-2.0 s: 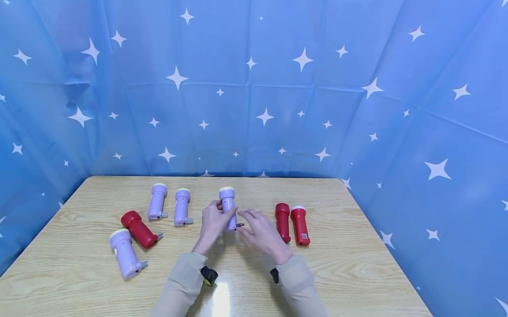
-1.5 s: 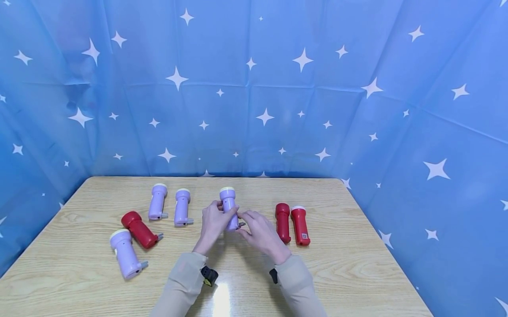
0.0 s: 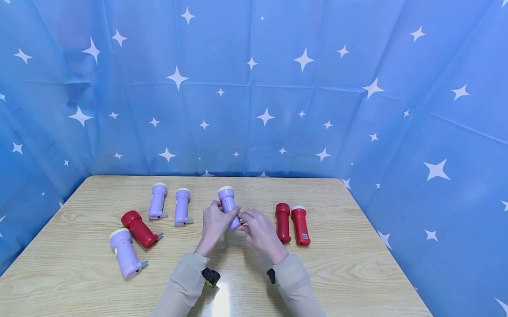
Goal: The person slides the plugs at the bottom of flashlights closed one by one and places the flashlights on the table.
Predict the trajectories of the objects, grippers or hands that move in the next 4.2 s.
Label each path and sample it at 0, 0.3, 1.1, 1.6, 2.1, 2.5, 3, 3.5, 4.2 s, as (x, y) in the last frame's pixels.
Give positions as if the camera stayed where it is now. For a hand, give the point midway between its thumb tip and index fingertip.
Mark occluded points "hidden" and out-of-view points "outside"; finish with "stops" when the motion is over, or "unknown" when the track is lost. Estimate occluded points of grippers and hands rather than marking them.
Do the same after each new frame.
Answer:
purple flashlight: (229, 208) (229, 208) (230, 207) (230, 207) (231, 207) (231, 208) (232, 208) (232, 210) (240, 210)
left hand: (238, 208) (238, 207) (238, 207) (238, 207) (238, 206) (239, 207) (239, 208) (240, 208) (248, 207)
right hand: (244, 222) (244, 221) (244, 222) (243, 222) (243, 223) (243, 224) (244, 225) (243, 226) (267, 217)

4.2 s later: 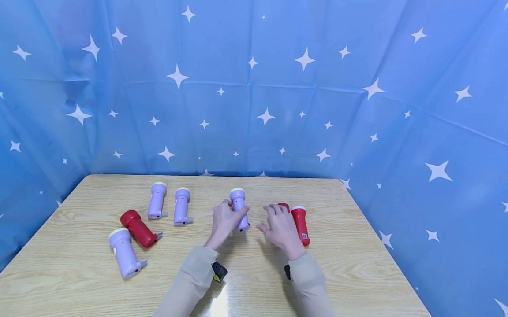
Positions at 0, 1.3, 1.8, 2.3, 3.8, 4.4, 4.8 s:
purple flashlight: (240, 210) (268, 219) stops
left hand: (248, 207) (276, 218) (276, 218) (270, 218) (187, 202) (186, 204) (186, 206)
right hand: (267, 217) (291, 220) stops

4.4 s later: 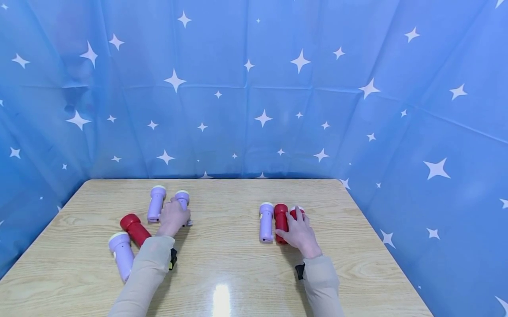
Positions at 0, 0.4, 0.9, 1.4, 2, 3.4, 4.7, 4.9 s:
purple flashlight: (183, 204) (182, 206) (182, 206) (182, 206) (189, 203) (211, 199) (227, 201) (229, 201)
left hand: (185, 207) (186, 209) (187, 209) (188, 209) (194, 203) (218, 198) (234, 200) (235, 200)
right hand: (289, 222) (289, 222) (288, 221) (285, 220) (278, 217) (256, 215) (242, 218) (241, 218)

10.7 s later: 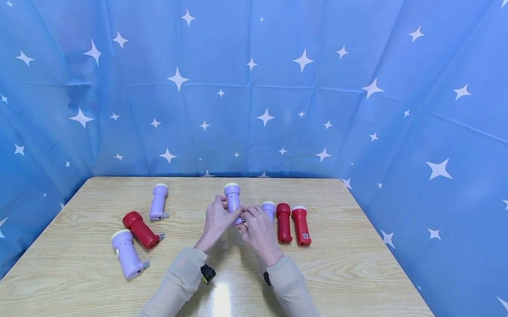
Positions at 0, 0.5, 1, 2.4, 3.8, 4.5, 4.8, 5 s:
purple flashlight: (234, 203) (235, 204) (235, 206) (236, 207) (251, 218) stops
left hand: (241, 204) (241, 204) (242, 206) (242, 207) (259, 219) (260, 216) (255, 215) (250, 212)
right hand: (246, 221) (245, 221) (245, 222) (244, 221) (267, 227) stops

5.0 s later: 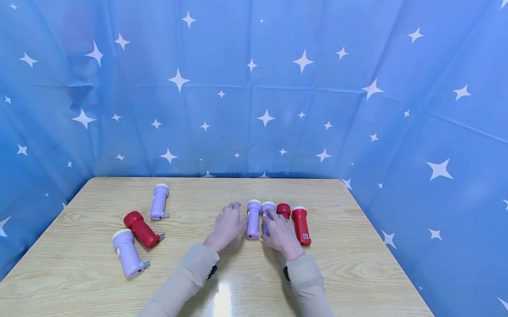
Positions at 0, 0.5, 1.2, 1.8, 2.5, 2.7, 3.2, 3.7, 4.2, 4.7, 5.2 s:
purple flashlight: (160, 203) (160, 203) (160, 203) (165, 191) (165, 193) (167, 192) (177, 188) (191, 189) (200, 195) (210, 199) (214, 202)
left hand: (250, 212) (222, 203) (173, 196) (168, 196) (166, 197) (168, 198) (181, 192) (194, 193) (206, 198) (216, 201) (222, 204)
right hand: (268, 228) (268, 229) (268, 228) (268, 228) (268, 228) (268, 228) (267, 228) (268, 225) (261, 220) (250, 221) (242, 226)

